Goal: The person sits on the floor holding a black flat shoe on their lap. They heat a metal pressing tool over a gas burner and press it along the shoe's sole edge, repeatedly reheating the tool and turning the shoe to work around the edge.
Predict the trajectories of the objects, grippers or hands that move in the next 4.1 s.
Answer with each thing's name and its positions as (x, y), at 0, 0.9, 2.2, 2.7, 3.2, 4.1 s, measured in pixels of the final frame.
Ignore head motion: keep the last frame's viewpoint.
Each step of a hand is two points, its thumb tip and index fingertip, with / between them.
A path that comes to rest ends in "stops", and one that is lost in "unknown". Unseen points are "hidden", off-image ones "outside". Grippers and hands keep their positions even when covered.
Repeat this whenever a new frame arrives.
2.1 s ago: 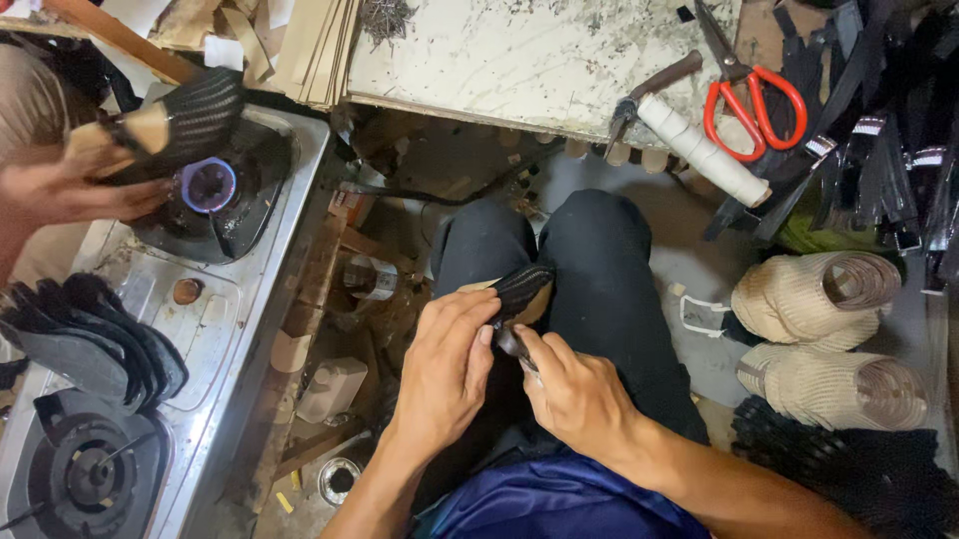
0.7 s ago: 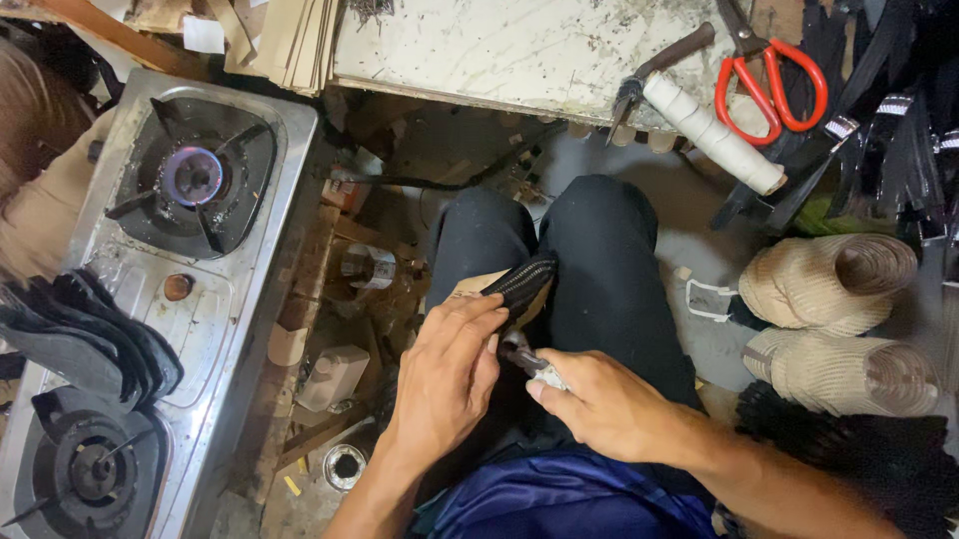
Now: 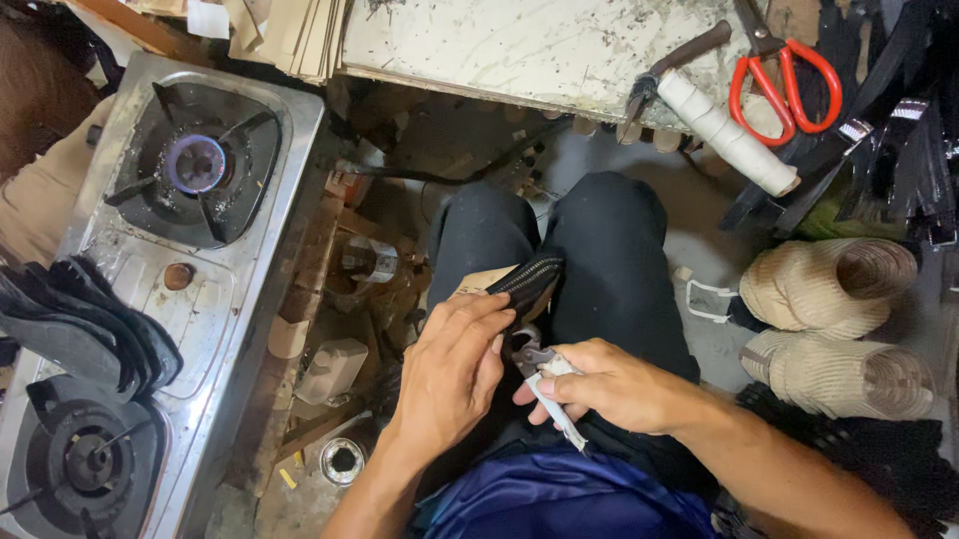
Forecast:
right hand: (546, 384)/(527, 390) (537, 386)/(552, 400) (527, 391)/(543, 402) (527, 392)/(537, 396) stops

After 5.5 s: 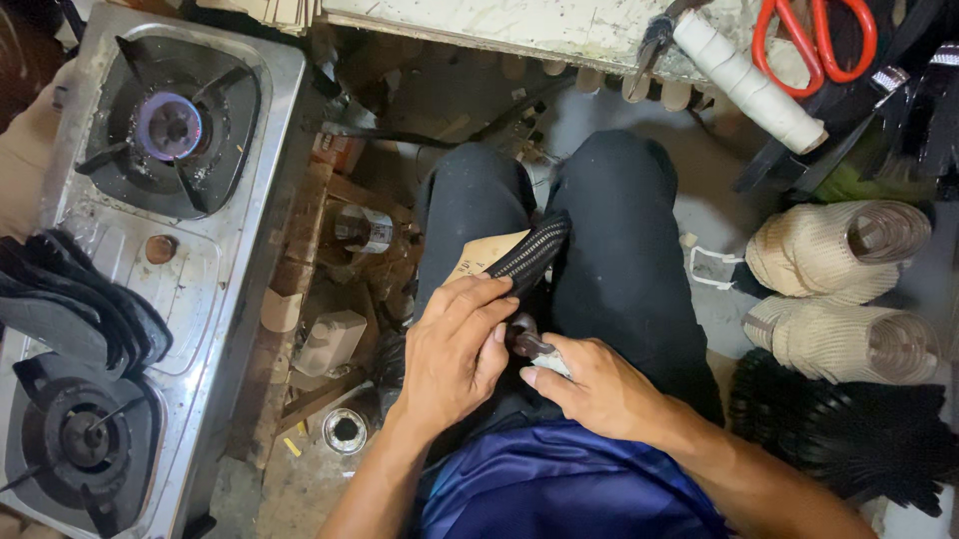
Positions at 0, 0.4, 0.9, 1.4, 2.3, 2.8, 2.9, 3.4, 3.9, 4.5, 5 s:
black knit shoe with tan sole: (494, 277) (495, 276) (494, 273) (497, 263) (501, 274) (494, 273) (493, 271) (544, 252) (535, 249) (529, 243) (538, 249)
pincers with white wrapped handles: (548, 358) (548, 359) (550, 354) (529, 328) (541, 360) (527, 366) (539, 370) (556, 287) (557, 276) (613, 418) (622, 418)
left hand: (499, 325)/(509, 303) (499, 325)/(509, 302) (492, 325)/(498, 281) (459, 289)/(467, 258) (489, 317)/(499, 290) (482, 334)/(496, 305) (470, 331)/(485, 302) (485, 321)/(472, 243) (490, 313)/(472, 249) (479, 292)/(463, 239) (498, 298)/(465, 242)
right hand: (526, 375)/(535, 366) (524, 376)/(533, 372) (533, 371)/(547, 377) (512, 344)/(532, 356) (531, 374)/(544, 384) (516, 374)/(535, 381) (530, 380)/(544, 387) (541, 294)/(546, 272) (539, 285)/(545, 272) (601, 422)/(603, 388) (699, 88)/(720, 44)

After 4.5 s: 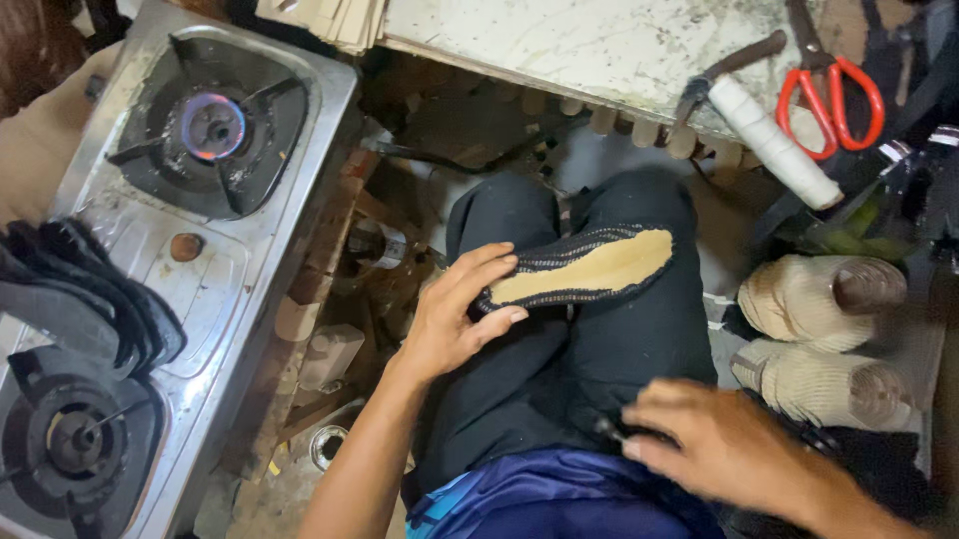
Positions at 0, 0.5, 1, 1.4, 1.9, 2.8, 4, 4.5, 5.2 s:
black knit shoe with tan sole: (572, 271) (580, 277) (583, 274) (583, 276) (582, 279) (593, 278) stops
hammer with white wrapped handle: (754, 123) (748, 121) (660, 354) (648, 404) (600, 341) (641, 398) (652, 354) (669, 340) (704, 323)
left hand: (518, 315)/(509, 262) (534, 321)/(510, 265) (535, 318)/(513, 262) (534, 324)/(512, 259) (535, 326)/(505, 258) (537, 331)/(514, 243) (541, 323)/(513, 252) stops
right hand: (628, 451)/(627, 417) (730, 142)/(752, 106) (601, 355)/(611, 325) (575, 365)/(576, 311) (566, 372)/(563, 326) (593, 411)/(602, 360) (627, 368)/(636, 353) (642, 347)/(650, 344) (676, 326)/(680, 303)

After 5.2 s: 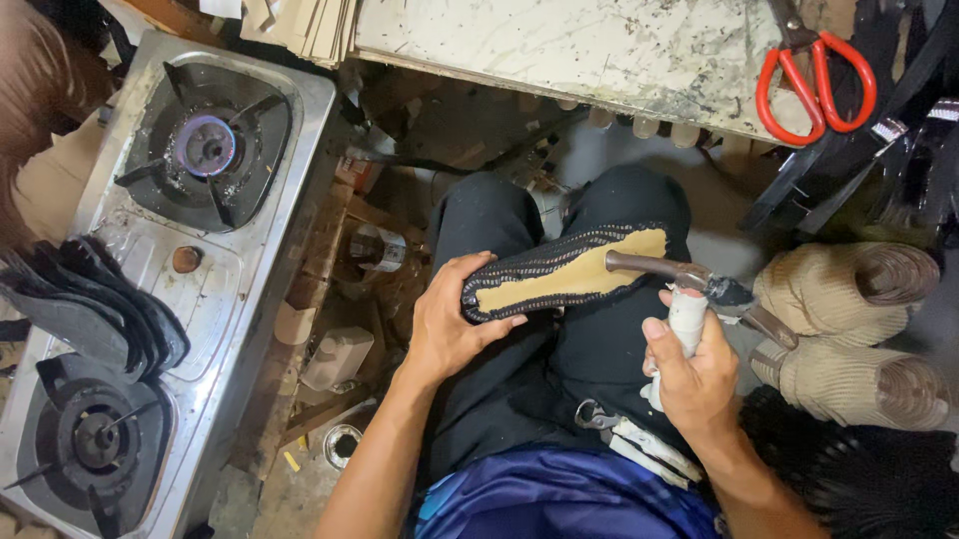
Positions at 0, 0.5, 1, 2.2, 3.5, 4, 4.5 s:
hammer with white wrapped handle: (685, 319) (682, 329) (682, 326) (683, 319) (633, 378) (652, 297) (724, 90)
right hand: (653, 323)/(660, 298) (649, 337)/(653, 315) (651, 333)/(653, 312) (653, 327)/(653, 304) (582, 385)/(586, 358) (625, 323)/(639, 295) (698, 111)/(731, 60)

